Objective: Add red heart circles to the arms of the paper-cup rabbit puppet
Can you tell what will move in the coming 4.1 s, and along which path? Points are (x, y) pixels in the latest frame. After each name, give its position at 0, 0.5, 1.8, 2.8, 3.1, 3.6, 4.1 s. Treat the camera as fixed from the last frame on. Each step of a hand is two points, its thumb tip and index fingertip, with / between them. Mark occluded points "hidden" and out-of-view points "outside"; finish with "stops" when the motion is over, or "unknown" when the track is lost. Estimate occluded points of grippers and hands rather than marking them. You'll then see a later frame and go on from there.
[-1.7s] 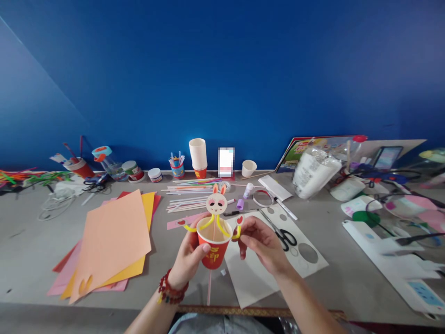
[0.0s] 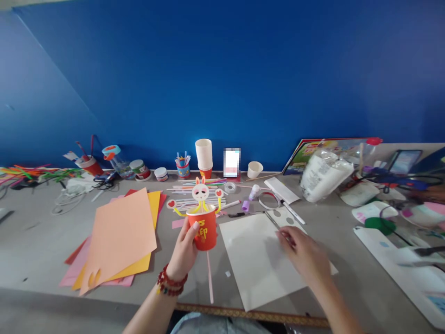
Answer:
red paper-cup rabbit puppet: (202, 223) (200, 212) (211, 201) (218, 202) (218, 203) (214, 192) (208, 203)
black-handled scissors: (283, 233) (296, 238) (241, 256) (239, 249) (239, 247) (235, 231) (250, 248)
left hand: (198, 220)/(202, 210) (200, 212)/(198, 199) (211, 201)/(208, 188) (219, 203)/(219, 192) (220, 202)/(219, 190) (214, 193)/(215, 185) (207, 209)/(207, 193)
right hand: (277, 233)/(279, 234) (297, 241)/(300, 244) (240, 269)/(249, 260) (245, 262)/(253, 251) (244, 259)/(252, 249) (235, 241)/(247, 235) (255, 254)/(255, 246)

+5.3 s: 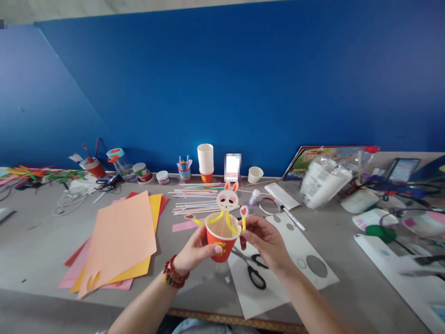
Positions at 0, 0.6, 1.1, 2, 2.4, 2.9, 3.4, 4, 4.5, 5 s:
red paper-cup rabbit puppet: (222, 232) (223, 232) (221, 232) (223, 233) (222, 232) (217, 227) (220, 225) (227, 232) (235, 230) (235, 231)
left hand: (219, 247)/(224, 221) (218, 247)/(221, 223) (217, 246)/(218, 219) (220, 247)/(222, 225) (220, 244)/(223, 222) (217, 234)/(214, 211) (208, 227)/(217, 206) (213, 227)/(215, 207) (210, 225)/(210, 224) (210, 225)/(212, 224)
right hand: (243, 230)/(241, 225) (244, 227)/(237, 223) (240, 231)/(239, 228) (243, 231)/(241, 228) (246, 228)/(242, 220) (216, 257)/(217, 251) (221, 248)/(218, 253) (233, 249)/(240, 218) (235, 240)/(244, 215) (235, 243)/(244, 216)

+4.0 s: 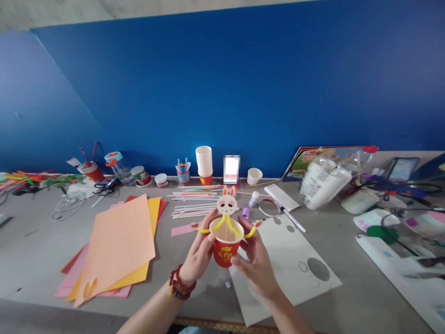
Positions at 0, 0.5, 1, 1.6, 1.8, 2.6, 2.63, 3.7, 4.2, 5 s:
red paper-cup rabbit puppet: (227, 238) (235, 235) (235, 236) (230, 239) (229, 239) (226, 239) (226, 239) (218, 241) (219, 240) (215, 241)
left hand: (213, 233)/(214, 211) (209, 230)/(209, 229) (209, 230)/(211, 229) (212, 227)/(215, 220) (212, 228)/(220, 220) (208, 225)/(225, 221) (208, 225)/(225, 222) (199, 231)/(210, 226) (200, 230)/(215, 225) (198, 225)/(217, 225)
right hand: (232, 255)/(239, 222) (235, 246)/(244, 219) (235, 249)/(244, 220) (231, 253)/(239, 222) (229, 254)/(236, 222) (248, 245)/(241, 232) (247, 245)/(241, 234) (235, 238)/(230, 236) (236, 236)/(231, 233) (236, 236)/(232, 237)

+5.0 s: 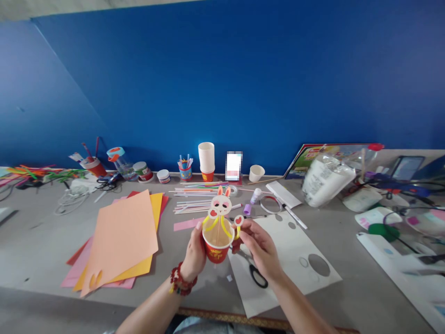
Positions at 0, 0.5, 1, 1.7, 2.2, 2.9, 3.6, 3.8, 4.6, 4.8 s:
red paper-cup rabbit puppet: (218, 235) (219, 236) (223, 237) (225, 237) (223, 235) (222, 231) (219, 209) (222, 211) (221, 210) (224, 213)
left hand: (200, 220)/(219, 220) (201, 221)/(219, 221) (205, 225)/(217, 222) (209, 228)/(222, 220) (207, 224)/(221, 222) (227, 244)/(220, 213) (221, 214)/(216, 194) (224, 219)/(220, 201) (223, 215)/(219, 201) (225, 218)/(223, 207)
right hand: (239, 230)/(235, 232) (239, 237)/(238, 237) (239, 237)/(234, 232) (237, 237)/(237, 236) (237, 232)/(236, 233) (251, 226)/(244, 226) (219, 242)/(224, 246) (221, 239)/(224, 242) (222, 237)/(225, 242) (223, 236)/(225, 239)

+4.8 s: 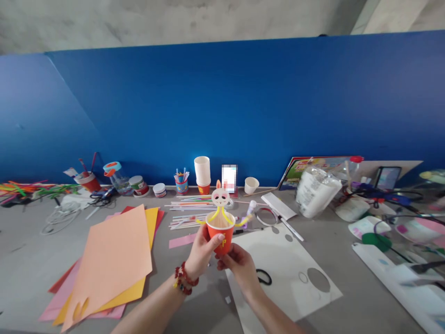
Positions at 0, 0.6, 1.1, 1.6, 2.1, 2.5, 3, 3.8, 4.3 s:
left hand: (221, 233)/(219, 220) (219, 232)/(217, 224) (219, 232)/(218, 225) (217, 231)/(217, 222) (216, 230)/(214, 217) (218, 232)/(218, 224) (214, 228)/(212, 213) (218, 230)/(216, 221) (216, 229)/(216, 221)

